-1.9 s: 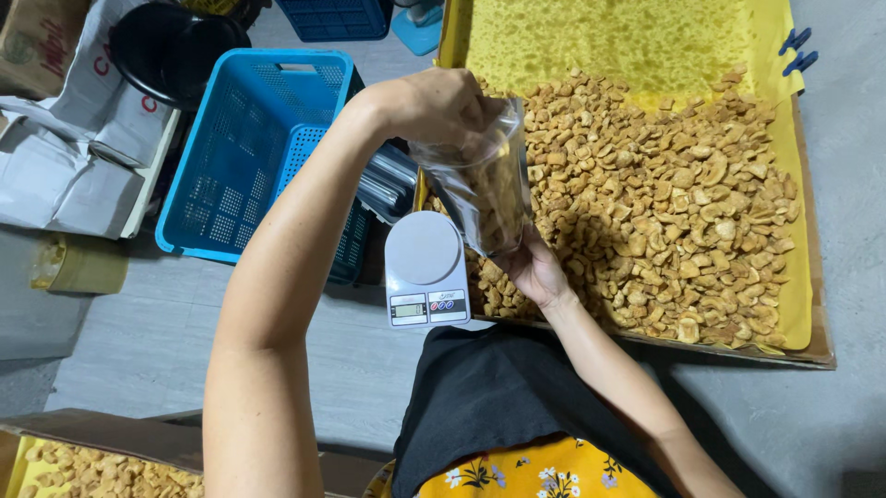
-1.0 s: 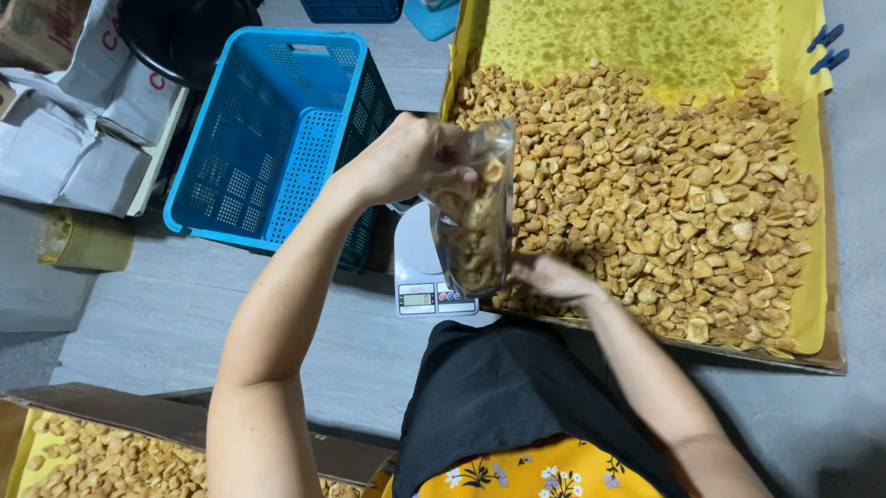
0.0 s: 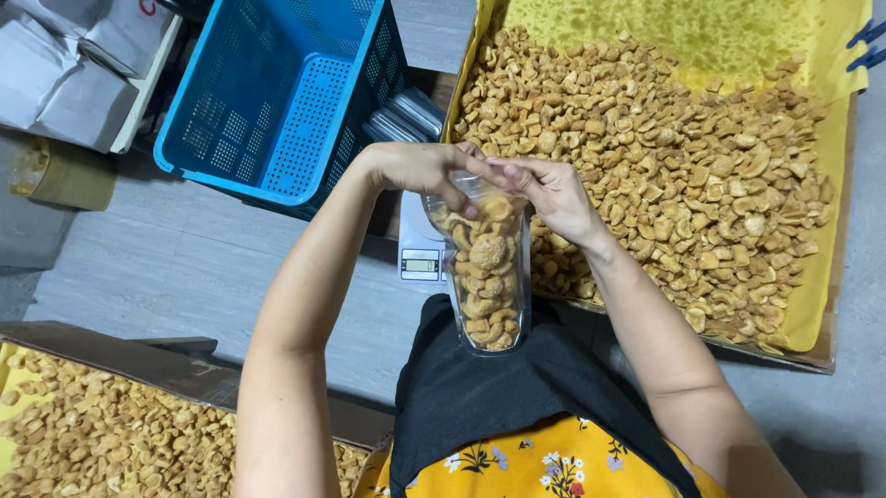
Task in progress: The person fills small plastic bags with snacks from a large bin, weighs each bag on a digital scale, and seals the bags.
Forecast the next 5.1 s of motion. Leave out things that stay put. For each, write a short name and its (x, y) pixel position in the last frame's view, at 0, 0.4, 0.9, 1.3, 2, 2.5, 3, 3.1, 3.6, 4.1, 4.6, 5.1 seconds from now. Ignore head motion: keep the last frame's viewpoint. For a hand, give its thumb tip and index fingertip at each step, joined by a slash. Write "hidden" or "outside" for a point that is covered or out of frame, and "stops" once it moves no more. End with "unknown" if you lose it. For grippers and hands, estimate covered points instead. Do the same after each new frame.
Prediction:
clear and silver snack pouch: (486, 260) (497, 254) (495, 257) (501, 260) (498, 262) (523, 249) (431, 219) (328, 160) (290, 162) (323, 184) (312, 178) hidden
left hand: (475, 222)/(511, 186) (480, 215)/(485, 199) (473, 218)/(474, 209) (493, 203)/(481, 195) (518, 192)/(509, 179) (475, 201)/(452, 205) (393, 183)/(395, 175) (294, 150)/(298, 130) (280, 155)/(285, 138) (328, 183)/(326, 165) (380, 133)/(370, 132) (381, 151)/(379, 158)
right hand: (508, 173)/(493, 165) (534, 175)/(502, 168) (504, 197)/(485, 183) (507, 193)/(506, 192) (525, 187)/(516, 190) (548, 174)/(539, 187) (471, 172)/(460, 172) (492, 150)/(480, 143) (480, 198)/(481, 191) (333, 174)/(330, 159) (459, 179)/(463, 167) (528, 221)/(528, 213)

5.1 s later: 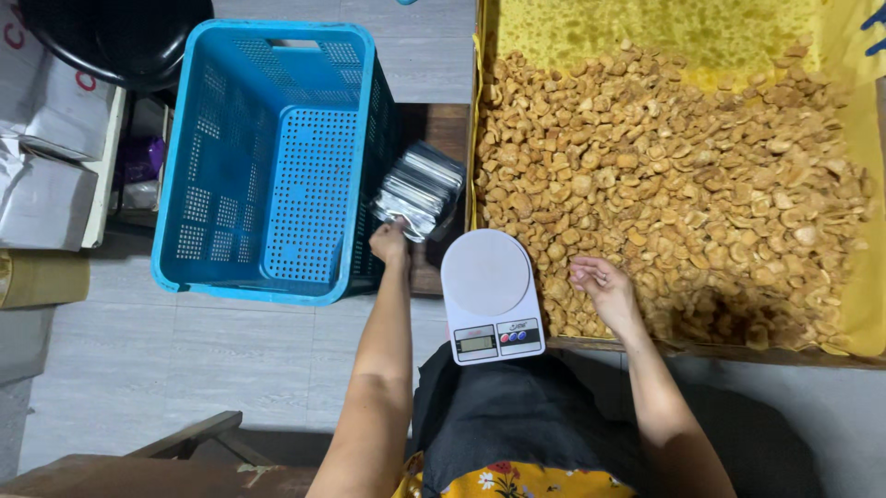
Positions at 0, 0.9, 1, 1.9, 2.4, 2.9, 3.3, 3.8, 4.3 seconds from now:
clear and silver snack pouch: (403, 217) (578, 200) (570, 204) (568, 178) (579, 177) (604, 180) (619, 190) (603, 200) (590, 196)
left hand: (401, 215)/(398, 221) (604, 250)/(588, 254) (598, 254)/(581, 258) (584, 241)/(602, 225) (571, 233)/(601, 189) (572, 226)/(570, 182) (527, 198)/(529, 177) (536, 187)/(527, 184) (531, 187)/(520, 181)
right hand: (580, 272)/(576, 261) (615, 243)/(603, 257) (606, 254)/(598, 265) (593, 233)/(597, 252) (611, 201)/(603, 216) (610, 209)/(615, 188) (675, 210)/(667, 220) (673, 219)/(663, 214) (661, 208)/(649, 217)

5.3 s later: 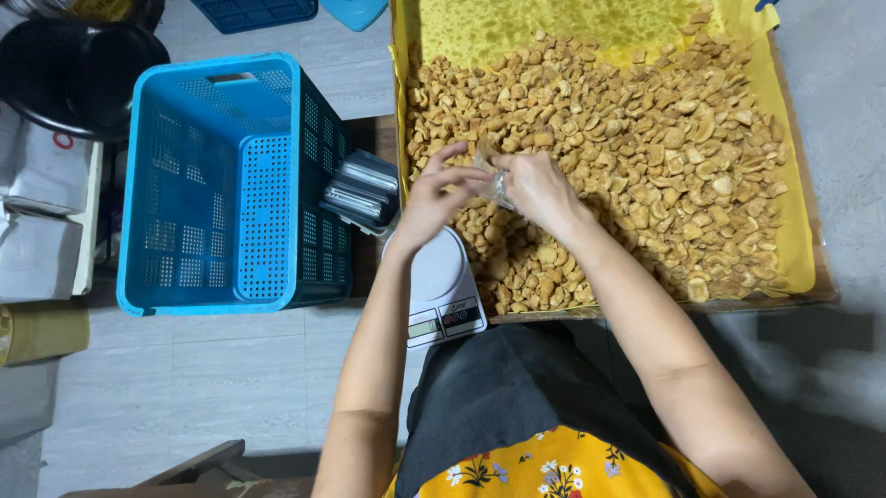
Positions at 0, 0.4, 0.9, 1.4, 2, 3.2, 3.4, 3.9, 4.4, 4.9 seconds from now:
clear and silver snack pouch: (494, 174) (451, 157) (436, 169) (450, 167) (496, 168) (462, 171) (462, 171) (477, 165) (514, 164) (483, 165)
handful of golden snacks: hidden hidden hidden hidden hidden hidden hidden (549, 162) (510, 118) hidden
left hand: (457, 180)/(468, 170) (424, 176)/(450, 133) (417, 188)/(431, 139) (429, 186)/(447, 136) (500, 160)/(492, 107) (444, 181)/(443, 132) (444, 183)/(446, 132) (468, 180)/(464, 126) (504, 164)/(495, 118) (461, 171)/(469, 122)
right hand: (515, 175)/(501, 160) (509, 126)/(506, 98) (531, 180)/(474, 159) (526, 213)/(504, 168) (524, 110)/(520, 78) (523, 242)/(528, 208) (524, 246)/(539, 213) (527, 173)/(530, 142) (504, 106)/(506, 126) (516, 248)/(522, 224)

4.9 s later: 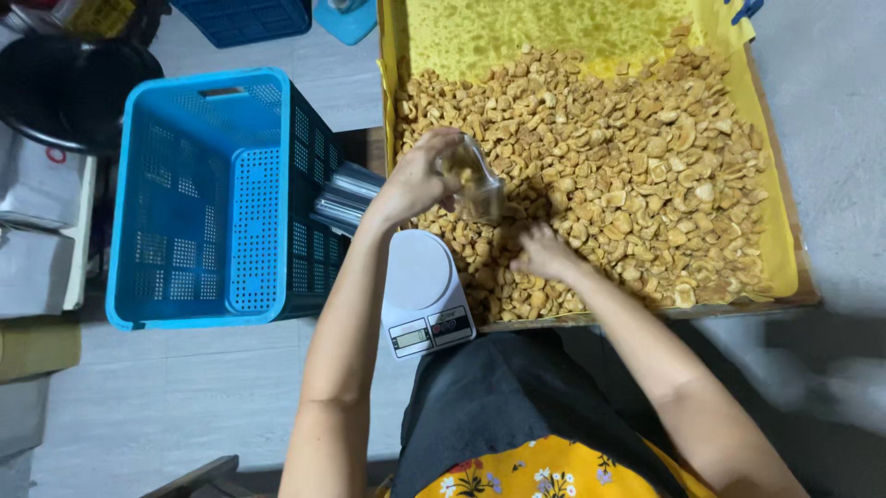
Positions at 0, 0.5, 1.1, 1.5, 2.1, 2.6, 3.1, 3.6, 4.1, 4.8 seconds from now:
clear and silver snack pouch: (472, 178) (469, 180) (469, 178) (491, 177) (449, 183) (464, 174) (483, 181) (481, 177) (462, 189) (467, 183)
handful of golden snacks: hidden hidden (549, 154) (492, 130) hidden hidden hidden hidden hidden hidden
left hand: (450, 185)/(457, 136) (449, 192)/(461, 145) (454, 188)/(456, 139) (488, 172)/(478, 130) (437, 174)/(449, 131) (440, 182)/(454, 136) (472, 179)/(475, 130) (458, 170)/(471, 129) (448, 187)/(460, 146) (452, 185)/(465, 141)
right hand: (509, 258)/(514, 234) (514, 268)/(507, 252) (544, 152)/(546, 134) (498, 110)/(503, 109) (544, 238)/(563, 198) (530, 262)/(524, 235) (493, 139)/(492, 115) (555, 83)/(550, 84) (510, 279)/(508, 249) (519, 147)/(509, 131)

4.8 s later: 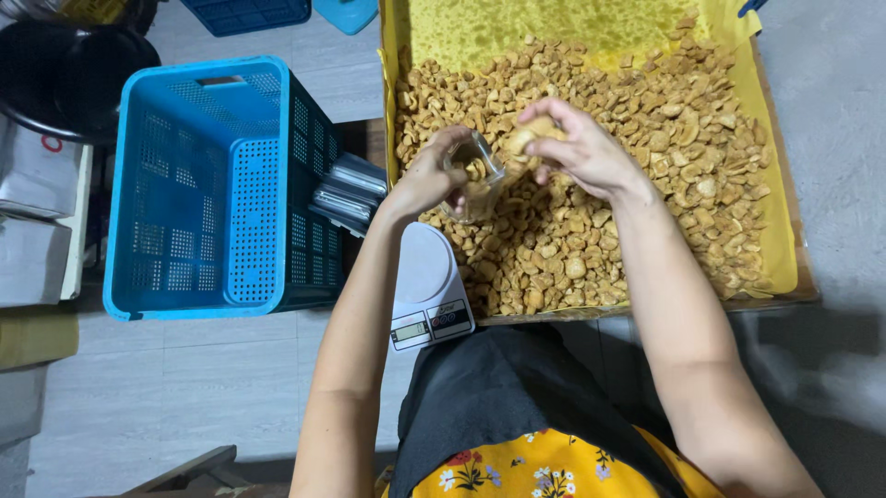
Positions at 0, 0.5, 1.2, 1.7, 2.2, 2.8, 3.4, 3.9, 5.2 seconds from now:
clear and silver snack pouch: (473, 177) (488, 176) (420, 202) (407, 250) (403, 262) (408, 250) (407, 253) (441, 164) (466, 147)
handful of golden snacks: (533, 137) (484, 138) hidden hidden hidden hidden hidden hidden hidden
left hand: (459, 179)/(473, 134) (467, 165)/(476, 126) (392, 212)/(401, 165) (387, 261)/(378, 218) (382, 238)/(361, 215) (390, 233)/(362, 225) (410, 290)/(396, 232) (402, 109)/(384, 114) (439, 97)/(429, 88)
right hand: (527, 142)/(518, 125) (560, 114)/(553, 91) (543, 204)/(542, 199) (515, 246)/(512, 232) (517, 244)/(514, 234) (517, 247)/(515, 235) (526, 245)/(529, 236) (492, 230)/(472, 224) (518, 203)/(499, 183)

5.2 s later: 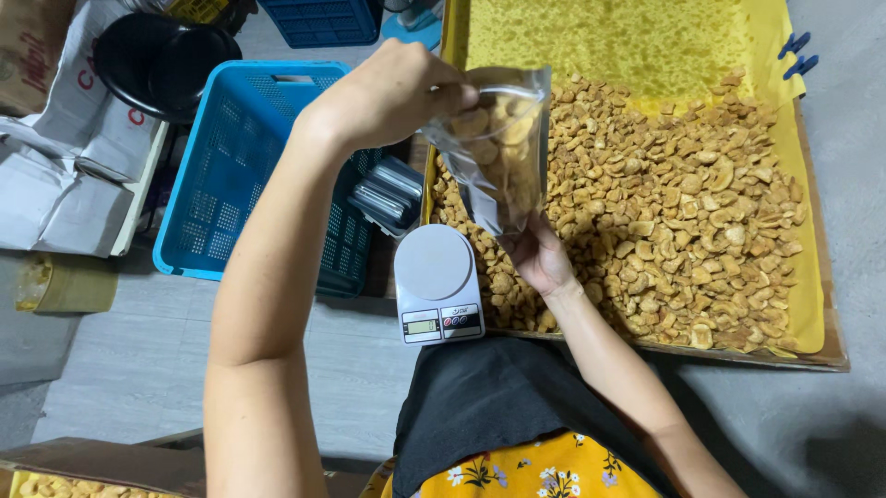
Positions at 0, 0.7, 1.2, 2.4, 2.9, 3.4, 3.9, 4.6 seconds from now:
clear and silver snack pouch: (493, 149) (478, 162) (477, 164) (472, 287) (474, 287) (432, 300) (272, 207) (352, 248)
left hand: (474, 90)/(467, 85) (469, 128)/(471, 128) (480, 153)/(468, 103) (461, 215)/(458, 199) (447, 240)/(436, 232) (408, 232)/(418, 211) (263, 208)/(249, 175) (364, 238)/(343, 216)
right hand: (536, 213)/(520, 194) (517, 219)/(506, 198) (510, 228)/(486, 215) (489, 213)/(479, 222) (488, 215)/(479, 222) (439, 228)/(440, 237) (507, 240)/(503, 234) (396, 225)/(396, 216)

